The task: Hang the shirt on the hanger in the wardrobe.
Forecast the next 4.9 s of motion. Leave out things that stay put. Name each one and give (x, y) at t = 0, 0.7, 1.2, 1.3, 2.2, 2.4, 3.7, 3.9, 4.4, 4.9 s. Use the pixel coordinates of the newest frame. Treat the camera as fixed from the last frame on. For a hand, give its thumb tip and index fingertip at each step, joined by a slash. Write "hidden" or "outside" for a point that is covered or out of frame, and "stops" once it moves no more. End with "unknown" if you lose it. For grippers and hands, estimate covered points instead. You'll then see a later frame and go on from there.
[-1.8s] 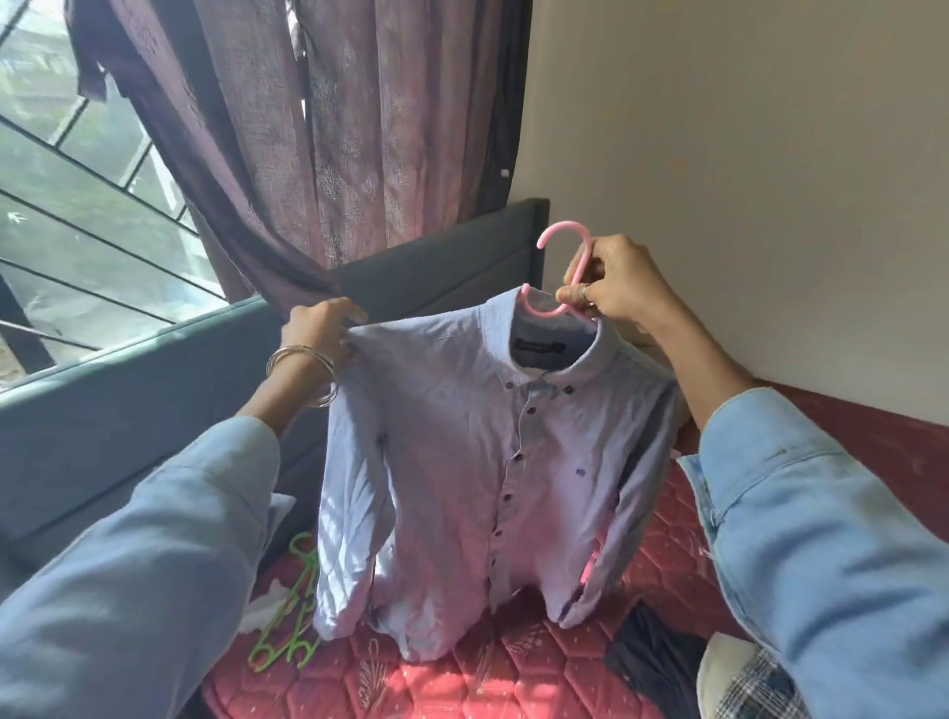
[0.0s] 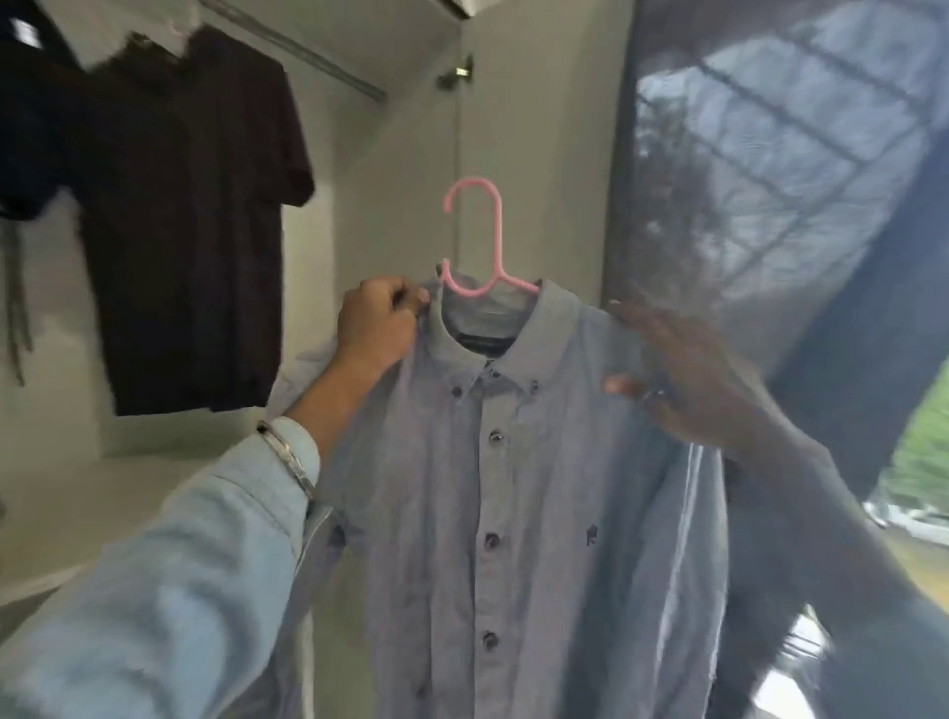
blue button-up shirt: (512, 519) (431, 344) (415, 275) (407, 263) (379, 252) (384, 260) (413, 368) hidden hidden hidden
pink plastic hanger: (489, 259) (432, 173) (405, 134) (397, 125) (359, 134) (362, 140) hidden hidden hidden hidden
left hand: (419, 292)/(415, 315) (367, 232)/(355, 205) (363, 198)/(360, 173) (364, 186)/(360, 161) (334, 195)/(330, 180) (346, 212)/(344, 199) (562, 506)/(569, 497) (716, 664)/(732, 651) unknown
right hand: (606, 375)/(615, 302) (488, 243)/(506, 195) (440, 167)/(452, 147) (431, 156)/(440, 138) (392, 145)/(392, 131) (409, 164)/(405, 134) (611, 514)/(607, 497) (785, 693)/(790, 667) unknown

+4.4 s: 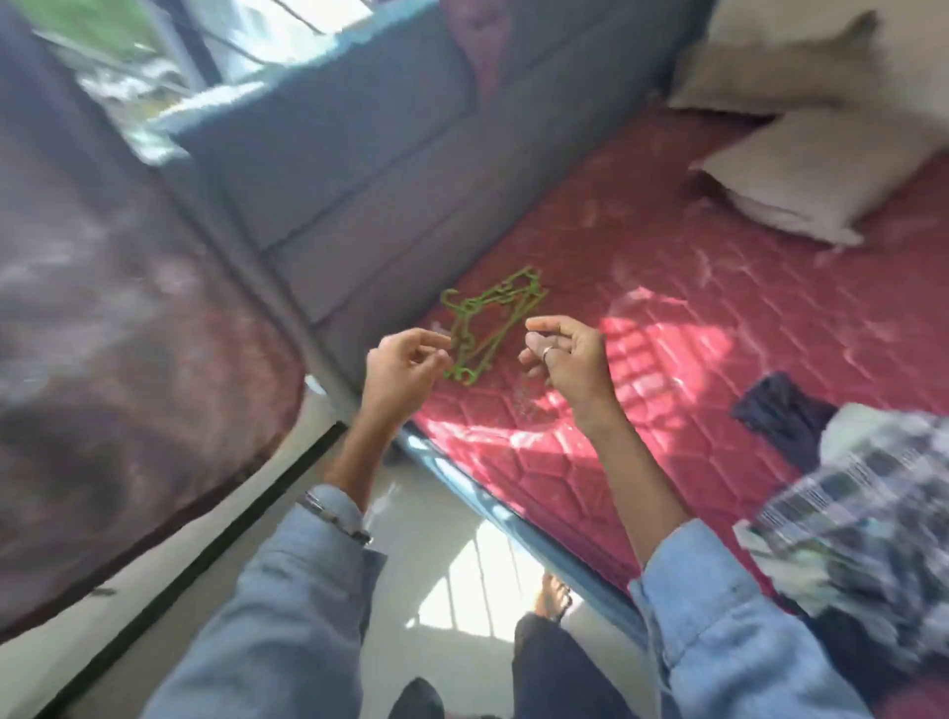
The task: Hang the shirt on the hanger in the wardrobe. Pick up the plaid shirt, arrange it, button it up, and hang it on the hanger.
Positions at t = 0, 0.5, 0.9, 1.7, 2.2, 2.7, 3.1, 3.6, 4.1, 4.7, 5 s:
plaid shirt: (875, 519) (875, 519) (875, 519) outside (936, 489) (833, 454) (803, 426) (714, 426) (697, 304) (652, 224) (723, 172)
left hand: (444, 360)/(454, 352) (642, 422)/(651, 422) (680, 428)/(695, 428) (816, 479)/(827, 478) (866, 443)/(865, 443) (802, 400)/(794, 409) (722, 334)/(722, 359) (655, 345)/(657, 347) (715, 177)/(697, 147) outside unknown
right hand: (533, 344)/(526, 332) (753, 471)/(744, 451) (827, 550)/(828, 548) outside/(941, 575) (861, 507)/(870, 523) (928, 448)/(917, 452) (751, 463)/(722, 447) (700, 365)/(705, 309) (698, 139)/(690, 171) (816, 74)/(816, 92) outside

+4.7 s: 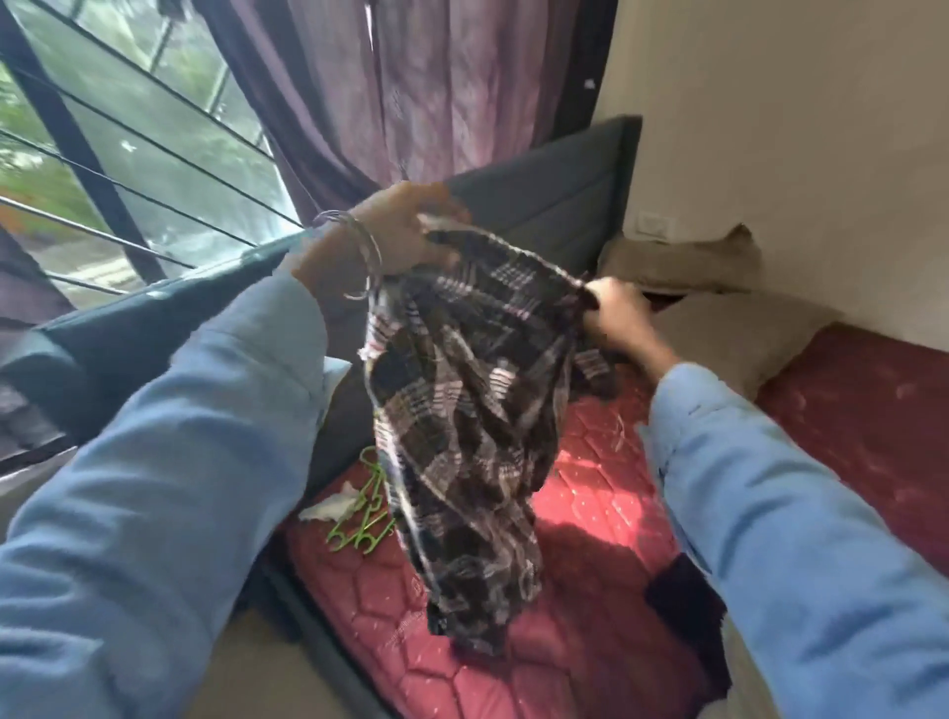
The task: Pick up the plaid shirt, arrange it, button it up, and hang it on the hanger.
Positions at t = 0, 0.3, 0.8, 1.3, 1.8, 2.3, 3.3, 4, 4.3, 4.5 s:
plaid shirt: (467, 415) (506, 379) (556, 424) (575, 524) (570, 536) (546, 456) (543, 489) (535, 519) (523, 517) (515, 516)
right hand: (567, 307)/(579, 317) (687, 156)/(680, 112) (740, 248)/(734, 229) (697, 297)/(688, 293) (670, 372)/(675, 375) (609, 353)/(634, 315) (683, 612)/(683, 615) (486, 648)/(519, 605) (473, 595)/(517, 572) (502, 552)/(506, 563)

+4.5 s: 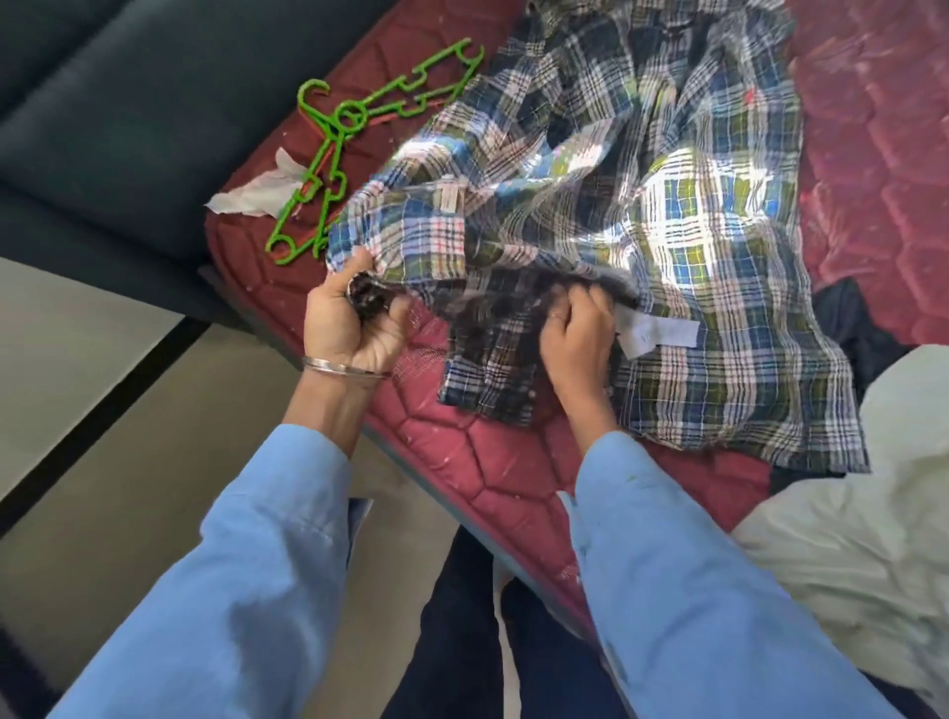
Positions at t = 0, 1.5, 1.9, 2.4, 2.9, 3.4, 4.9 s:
plaid shirt: (615, 230) (629, 252) (636, 261) (652, 266) (653, 270) (630, 285) (608, 305)
left hand: (384, 253)/(386, 250) (490, 316)/(499, 311) (533, 407)/(547, 440) (540, 411)/(514, 362) (392, 393)/(373, 346) (411, 473)/(403, 397) (537, 426)/(528, 433)
right hand: (559, 289)/(559, 303) (517, 472)/(497, 455) (587, 351)/(547, 369) (571, 360)/(544, 369) (665, 374)/(710, 379) (644, 465)/(645, 463) (627, 460)/(630, 458)

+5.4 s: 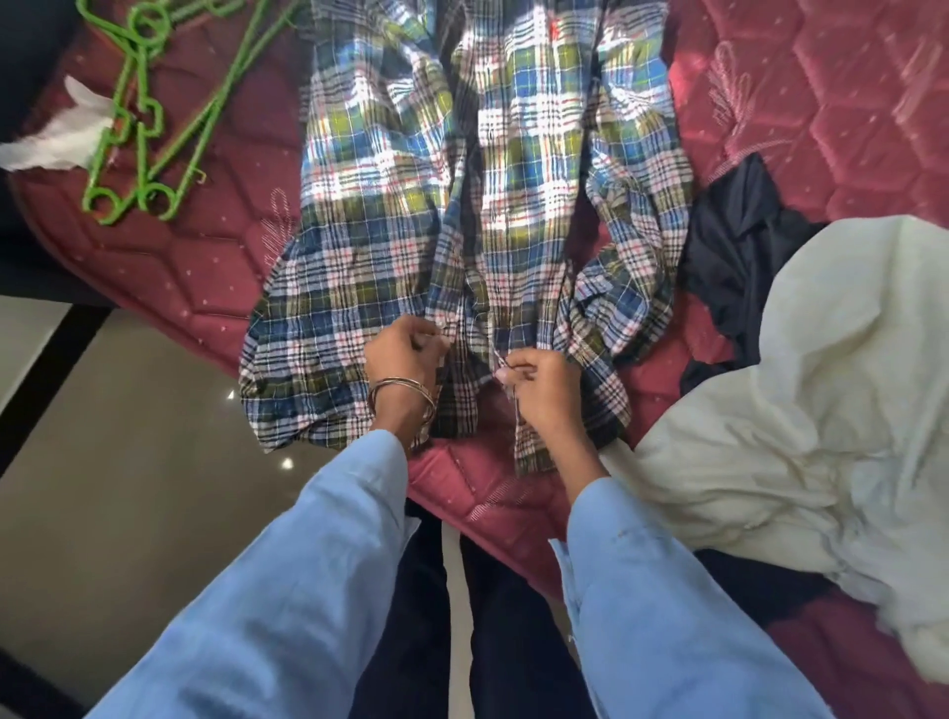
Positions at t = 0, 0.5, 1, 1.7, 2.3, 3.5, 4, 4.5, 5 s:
plaid shirt: (467, 230) (464, 226) (461, 218) (459, 216) (464, 220) (463, 193) stops
left hand: (444, 335)/(433, 328) (455, 312)/(443, 315) (450, 321)/(444, 331) (460, 306)/(445, 336) (452, 324)/(448, 343) (469, 247)/(456, 262) (472, 247)/(456, 259) (471, 248)/(448, 252) (474, 238)/(460, 248)
right hand: (503, 371)/(510, 359) (482, 336)/(486, 329) (462, 325)/(467, 321) (466, 332)/(461, 323) (471, 337)/(463, 339) (484, 252)/(485, 251) (486, 251)/(489, 253) (483, 258)/(483, 254) (467, 256)/(472, 263)

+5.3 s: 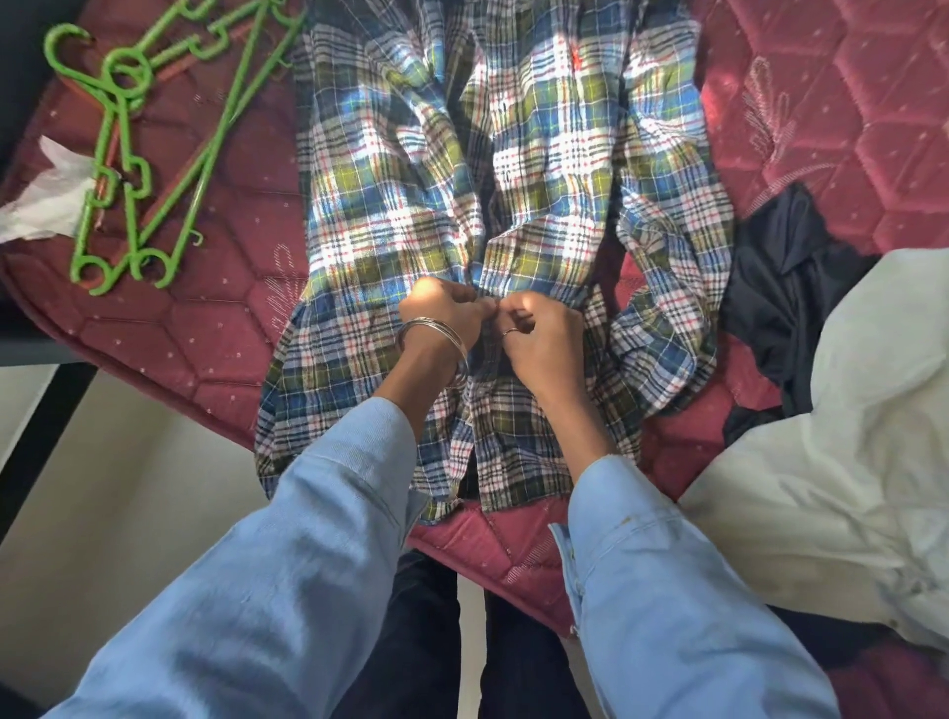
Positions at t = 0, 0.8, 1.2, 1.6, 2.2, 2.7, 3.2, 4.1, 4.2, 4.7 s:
plaid shirt: (489, 259) (489, 255) (492, 258) (491, 264) (492, 291) (499, 277) (482, 308) (490, 294) stops
left hand: (494, 293)/(472, 295) (481, 303)/(472, 282) (452, 293)/(447, 288) (350, 338)/(355, 340) (351, 371)/(347, 375) (263, 437)/(262, 432) (416, 396)/(432, 370) (502, 346)/(495, 354) (503, 347)/(497, 358) (511, 343)/(507, 364)
right hand: (501, 312)/(500, 310) (501, 311)/(499, 310) (535, 309)/(527, 300) (580, 328)/(592, 368) (613, 353)/(605, 357) (636, 411)/(664, 406) (518, 403)/(510, 386) (517, 365)/(522, 353) (518, 362)/(524, 349) (524, 364)/(521, 355)

